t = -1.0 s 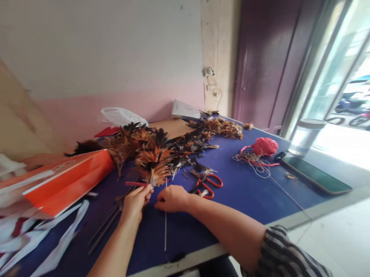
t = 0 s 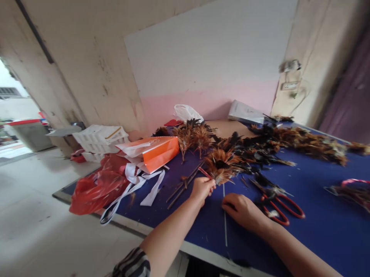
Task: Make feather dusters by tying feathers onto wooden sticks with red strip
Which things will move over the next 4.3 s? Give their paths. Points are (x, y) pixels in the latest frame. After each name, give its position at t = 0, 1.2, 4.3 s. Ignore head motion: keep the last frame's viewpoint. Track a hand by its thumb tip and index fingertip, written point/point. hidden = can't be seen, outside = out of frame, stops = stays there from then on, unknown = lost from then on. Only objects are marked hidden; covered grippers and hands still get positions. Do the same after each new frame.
feather duster on wooden stick: (220, 166) (226, 165) (223, 159)
left hand: (215, 180)/(215, 187) (218, 180)/(217, 188) (220, 176)/(222, 172)
right hand: (223, 205)/(223, 209) (226, 200)/(224, 202) outside

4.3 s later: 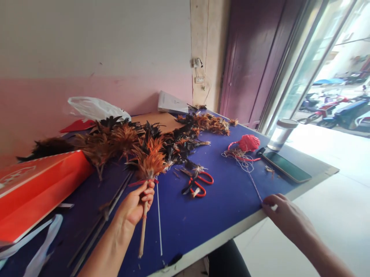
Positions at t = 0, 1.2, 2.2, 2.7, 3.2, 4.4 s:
feather duster on wooden stick: (150, 165) (152, 154) (135, 157) (120, 150) (119, 147) (144, 168)
ball of red plastic strip: (249, 143) hidden (165, 143) (159, 154) (162, 164) (201, 154)
left hand: (149, 185)/(149, 181) (153, 180)/(151, 176) (150, 180)/(147, 182) (146, 180)/(143, 182) (143, 181)/(141, 183) (141, 189)/(140, 191)

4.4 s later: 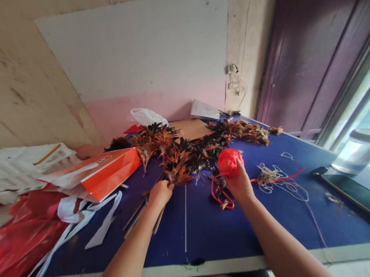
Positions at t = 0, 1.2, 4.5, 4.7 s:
ball of red plastic strip: (230, 162) (239, 163) (253, 159) (253, 157)
left hand: (172, 185)/(172, 186) (217, 178)/(213, 194) unknown
right hand: (237, 159)/(231, 157) (249, 157)/(240, 156) (249, 156)/(257, 148) (247, 160)/(256, 148)

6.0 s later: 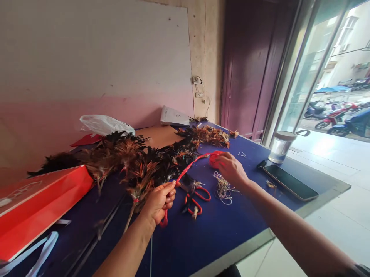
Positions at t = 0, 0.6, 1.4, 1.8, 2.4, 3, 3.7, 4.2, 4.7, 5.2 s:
red-handled scissors: (194, 198) (205, 212) (208, 211) (212, 219) (207, 215) (199, 194) (198, 190) stops
cut length of red strip: hidden hidden hidden hidden (120, 255) (157, 186) (151, 257) (167, 248) (161, 250) (165, 249)
left hand: (176, 182)/(177, 186) (168, 188)/(171, 192) (183, 193)/(185, 200) (188, 195)/(190, 207) (191, 198)/(197, 213) (163, 187)/(169, 194) (154, 201)/(158, 198) (168, 237)/(172, 240) (162, 235)/(163, 239) (165, 237)/(166, 238)
right hand: (220, 164)/(214, 161) (217, 218)/(200, 198) (196, 215)/(194, 209) (207, 205)/(207, 222) (200, 205)/(197, 217) (203, 199)/(199, 192) (147, 241)/(152, 237) (163, 219)/(165, 221) (167, 230)/(167, 228) (164, 237)/(169, 238)

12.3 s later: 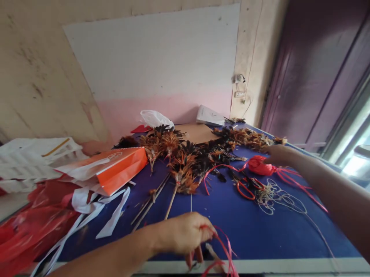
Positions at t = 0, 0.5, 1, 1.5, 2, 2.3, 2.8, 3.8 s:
feather duster on wooden stick: (182, 174) (182, 174) (180, 173) (183, 169) (181, 169) stops
cut length of red strip: (224, 248) (210, 248) (217, 213) (222, 211) (217, 215) (217, 221) (208, 210) (202, 214)
left hand: (217, 233)/(221, 245) (208, 206)/(213, 216) (178, 190)/(177, 189) (182, 192)/(184, 187) (177, 187)/(179, 187) (176, 188)/(179, 184) (186, 185)/(189, 183) (184, 181)/(186, 183)
right hand: (261, 153)/(263, 152) (198, 197)/(195, 197) (202, 173)/(203, 177) (206, 175)/(205, 176) (196, 185)/(198, 187) (193, 191)/(193, 194) (187, 181)/(190, 186) (186, 183)/(187, 191)

